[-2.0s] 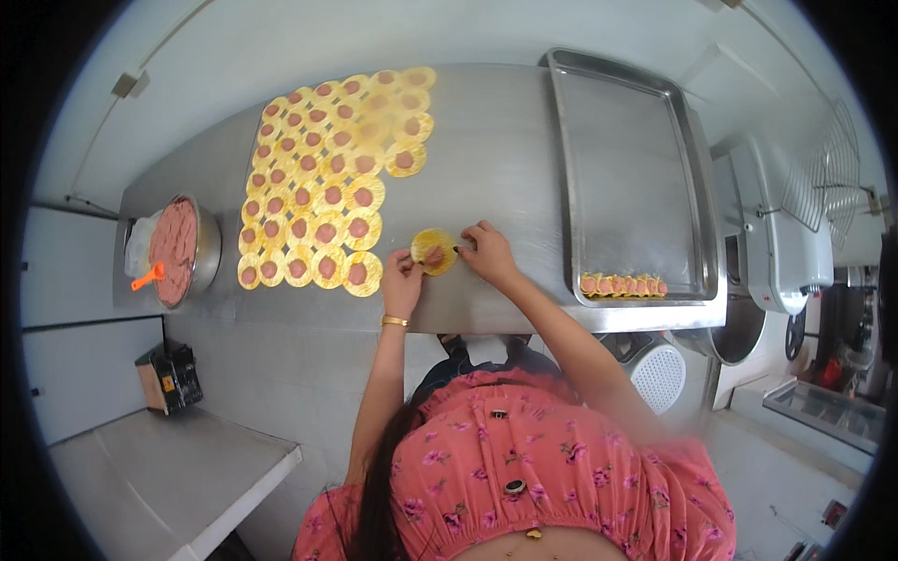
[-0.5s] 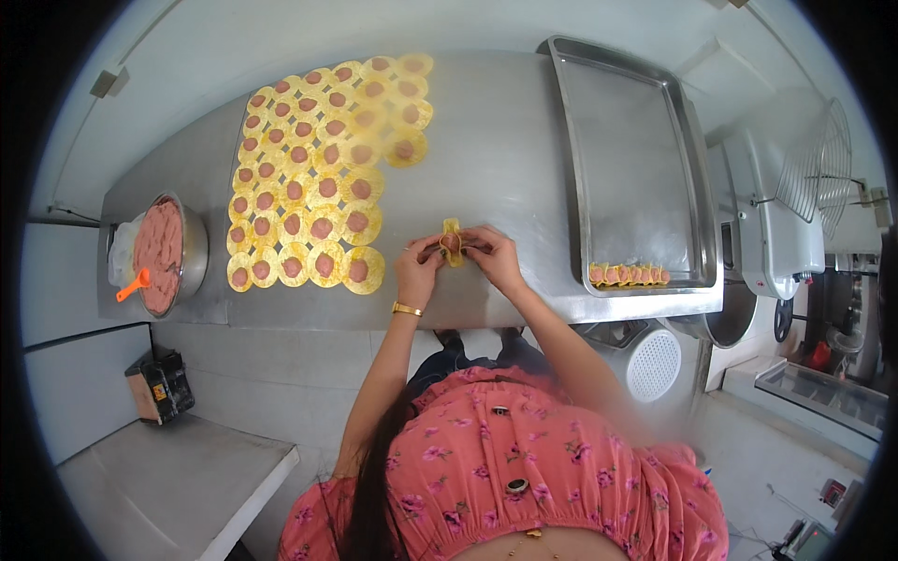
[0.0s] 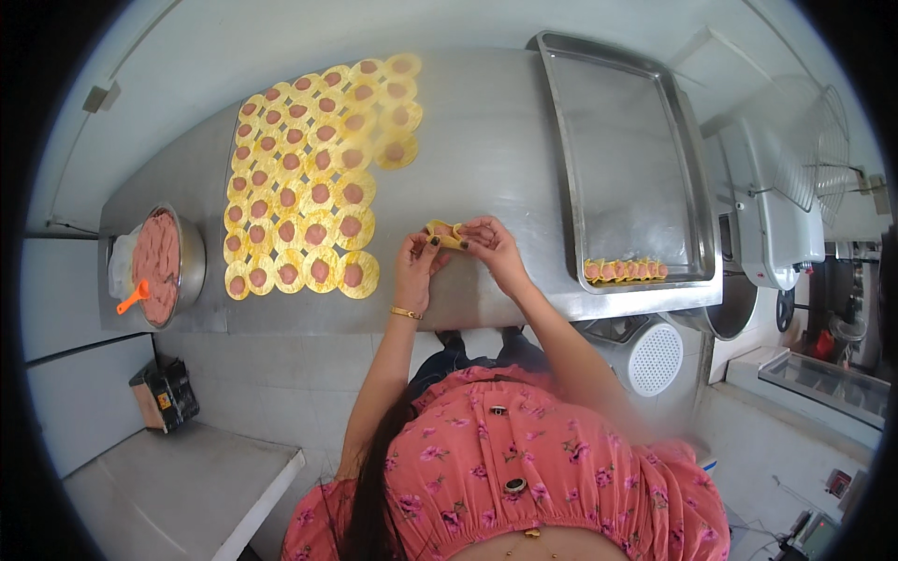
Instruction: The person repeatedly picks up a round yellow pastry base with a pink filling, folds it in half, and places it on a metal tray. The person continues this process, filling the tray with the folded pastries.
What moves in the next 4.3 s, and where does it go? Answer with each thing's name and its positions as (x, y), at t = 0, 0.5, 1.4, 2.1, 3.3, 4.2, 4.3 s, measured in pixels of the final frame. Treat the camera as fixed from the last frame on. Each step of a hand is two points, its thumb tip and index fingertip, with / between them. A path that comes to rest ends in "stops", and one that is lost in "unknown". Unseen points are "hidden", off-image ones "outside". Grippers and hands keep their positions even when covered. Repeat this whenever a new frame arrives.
yellow pastry wrapper with pink filling: (445, 234) (459, 252) (473, 266) stops
left hand: (437, 241)/(433, 238) (447, 264)/(443, 258) (468, 277)/(465, 257) (472, 275)/(464, 260) (476, 275)/(470, 262) (467, 272)/(468, 258) (465, 273)/(467, 260)
right hand: (466, 240)/(464, 227) (474, 258)/(470, 237) (486, 265)/(480, 248) (487, 267)/(478, 251) (484, 274)/(481, 258) (482, 272)/(477, 253) (480, 272)/(473, 255)

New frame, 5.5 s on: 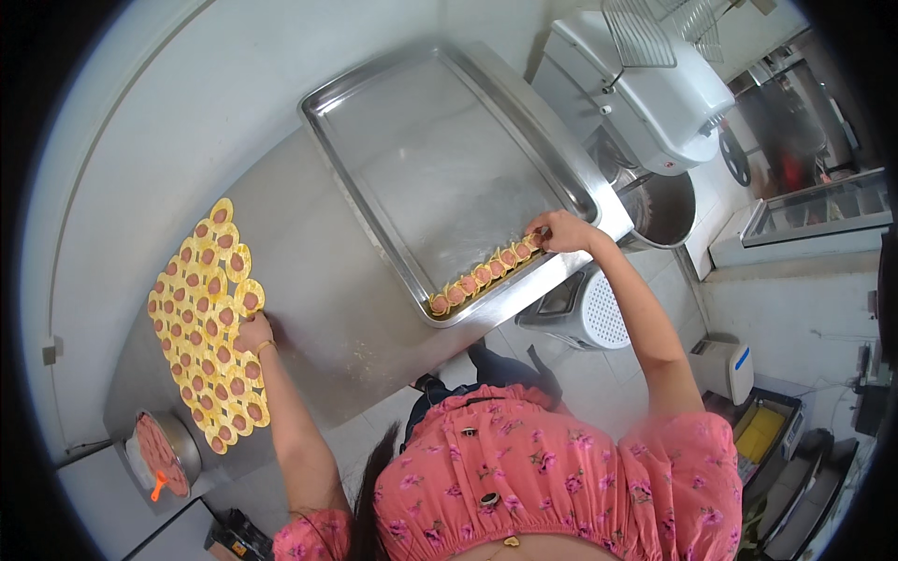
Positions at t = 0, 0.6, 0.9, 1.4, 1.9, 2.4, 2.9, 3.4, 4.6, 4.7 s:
yellow pastry wrapper with pink filling: (250, 299) (258, 307) (259, 307) (277, 325) (296, 339) (295, 338) (296, 339) (296, 339) (310, 373) (308, 374)
left hand: (257, 311)/(256, 318) (265, 320)/(266, 327) (265, 318)/(266, 327) (284, 336)/(284, 342) (310, 350)/(311, 354) (309, 351)/(309, 356) (308, 351)/(307, 357) (306, 351)/(307, 357) (324, 380)/(309, 369) (325, 378)/(308, 365)
right hand: (543, 245)/(528, 234) (547, 239)/(526, 233) (545, 241)/(524, 233) (534, 229)/(502, 220) (464, 267)/(440, 274) (481, 250)/(447, 251) (502, 236)/(477, 235) (525, 220)/(506, 220) (338, 344)/(332, 343) (339, 348)/(327, 346)

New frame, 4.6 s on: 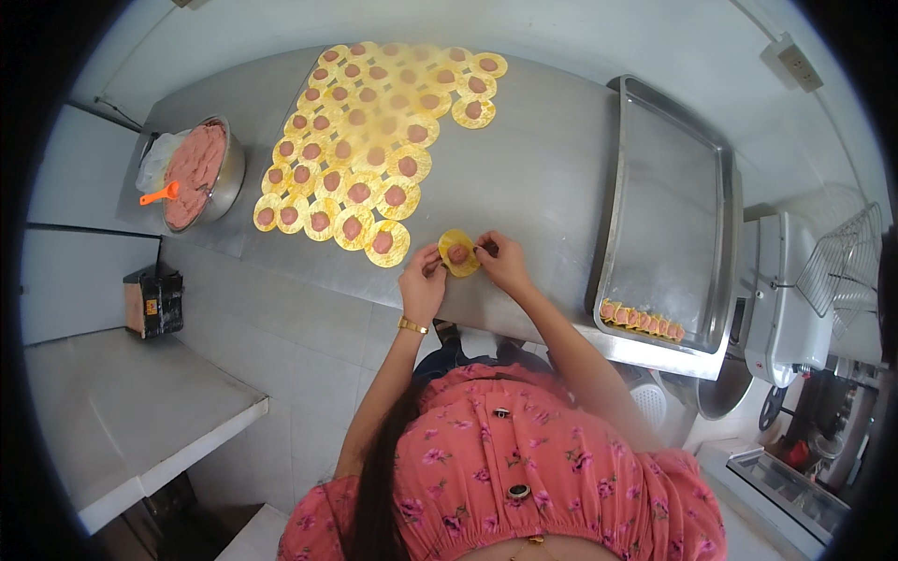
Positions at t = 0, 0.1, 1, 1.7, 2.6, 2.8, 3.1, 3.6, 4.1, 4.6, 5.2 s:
yellow pastry wrapper with pink filling: (457, 252) (459, 253) (473, 250) (492, 274) (487, 284) (482, 284) (481, 289) (484, 288) (490, 292) (498, 293) (502, 289)
left hand: (440, 266)/(435, 245) (443, 265)/(438, 241) (461, 259)/(457, 259) (479, 283)/(477, 274) (481, 292)/(474, 279) (480, 290)/(474, 276) (477, 294)/(477, 279) (477, 294)/(476, 280) (483, 297)/(479, 285) (488, 299)/(487, 286) (492, 296)/(494, 283)
right hand: (481, 253)/(476, 246) (483, 256)/(473, 245) (487, 267)/(485, 252) (499, 285)/(499, 262) (500, 290)/(494, 276) (499, 287)/(490, 272) (497, 293)/(487, 278) (495, 296)/(494, 279) (497, 304)/(495, 284) (504, 299)/(504, 286) (503, 300)/(504, 279)

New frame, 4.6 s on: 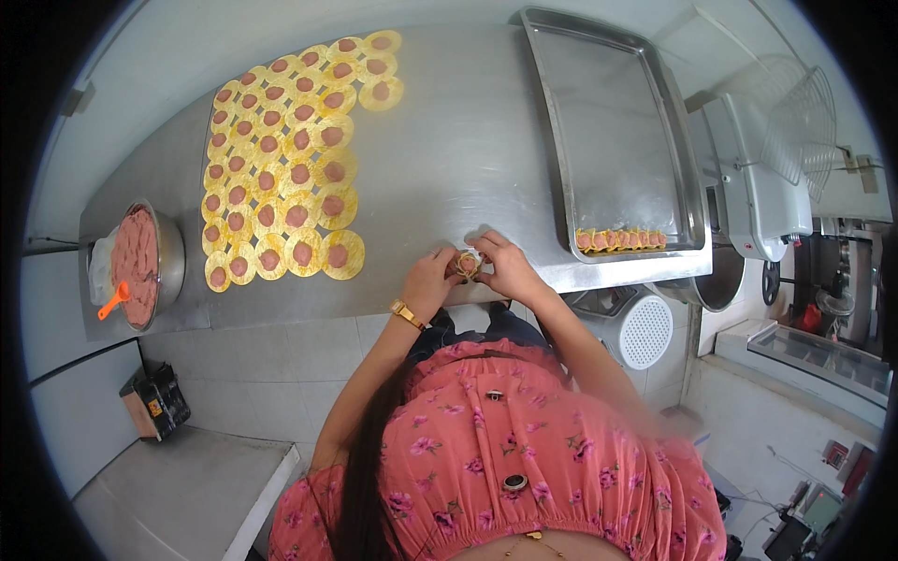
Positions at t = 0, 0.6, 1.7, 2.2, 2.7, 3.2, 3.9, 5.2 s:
yellow pastry wrapper with pink filling: (469, 262) (472, 257) (454, 257) (689, 224) (671, 236) stops
yellow pastry wrapper with pink filling: (380, 93) (380, 93) (380, 93) (380, 93) (374, 94) (409, 116) (443, 195) (431, 213)
left hand: (461, 272)/(455, 259) (463, 267)/(461, 253) (448, 268)/(443, 253) (360, 137)/(354, 144) (349, 115)/(344, 131) (375, 137)/(373, 146) (411, 222)/(395, 209) (419, 226)/(418, 213)
right hand: (476, 266)/(472, 253) (476, 268)/(470, 247) (472, 265)/(454, 254) (670, 234)/(674, 217) (657, 247)/(650, 234) (659, 245)/(647, 232) (665, 230)/(655, 216) (452, 218)/(445, 204)

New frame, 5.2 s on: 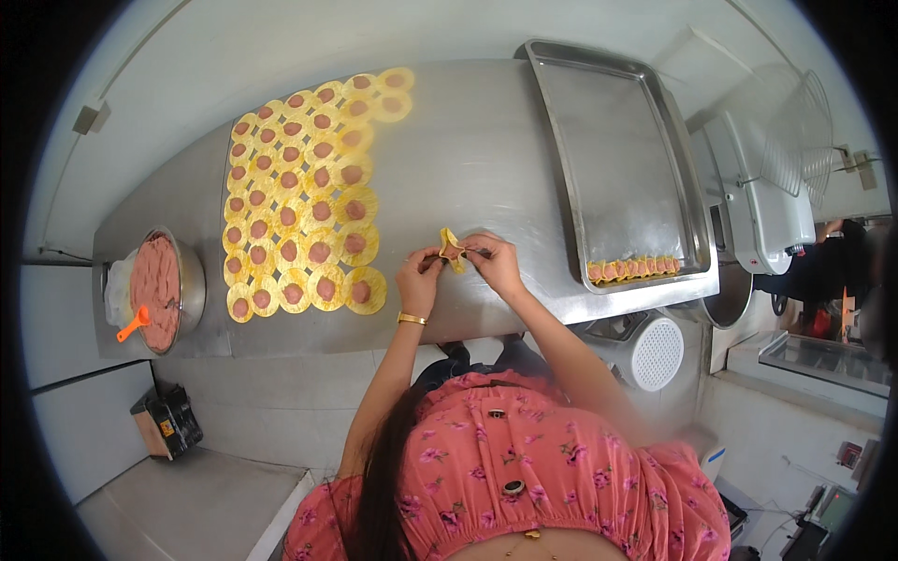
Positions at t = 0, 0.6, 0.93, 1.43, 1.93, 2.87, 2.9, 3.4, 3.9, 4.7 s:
yellow pastry wrapper with pink filling: (450, 251) (458, 259) (464, 274) (474, 287) (480, 292) stops
left hand: (437, 262)/(435, 249) (445, 271)/(437, 261) (454, 285)/(449, 282) (471, 296)/(461, 281) (479, 301)/(472, 284) stops
right hand: (468, 254)/(462, 241) (475, 268)/(471, 255) (479, 279)/(472, 264) (488, 287)/(476, 274) (489, 291)/(479, 276) (491, 298)/(482, 283) stops

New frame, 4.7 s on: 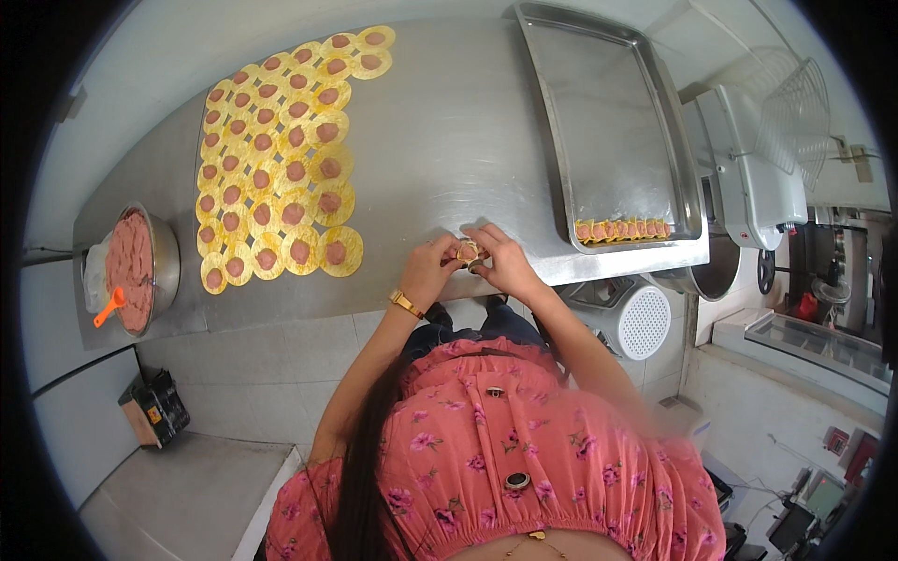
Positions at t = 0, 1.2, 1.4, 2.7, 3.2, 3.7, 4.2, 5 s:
yellow pastry wrapper with pink filling: (467, 252) (605, 225) (695, 225) (672, 228) stops
yellow pastry wrapper with pink filling: (370, 62) (370, 62) (370, 62) (430, 188) (438, 205) (435, 205) (439, 205) (449, 204)
left hand: (464, 260)/(457, 247) (353, 101)/(345, 111) (346, 84)/(332, 106) (412, 212)/(394, 197) (418, 223)/(410, 208) (416, 225)/(415, 203) (424, 219)/(424, 199) (437, 213)/(434, 194)
right hand: (474, 259)/(467, 240) (596, 238)/(600, 218) (683, 237)/(687, 221) (672, 205)/(669, 185) (459, 194)/(459, 189) (458, 202)/(454, 198) (454, 211)/(446, 200) (458, 204)/(453, 195)

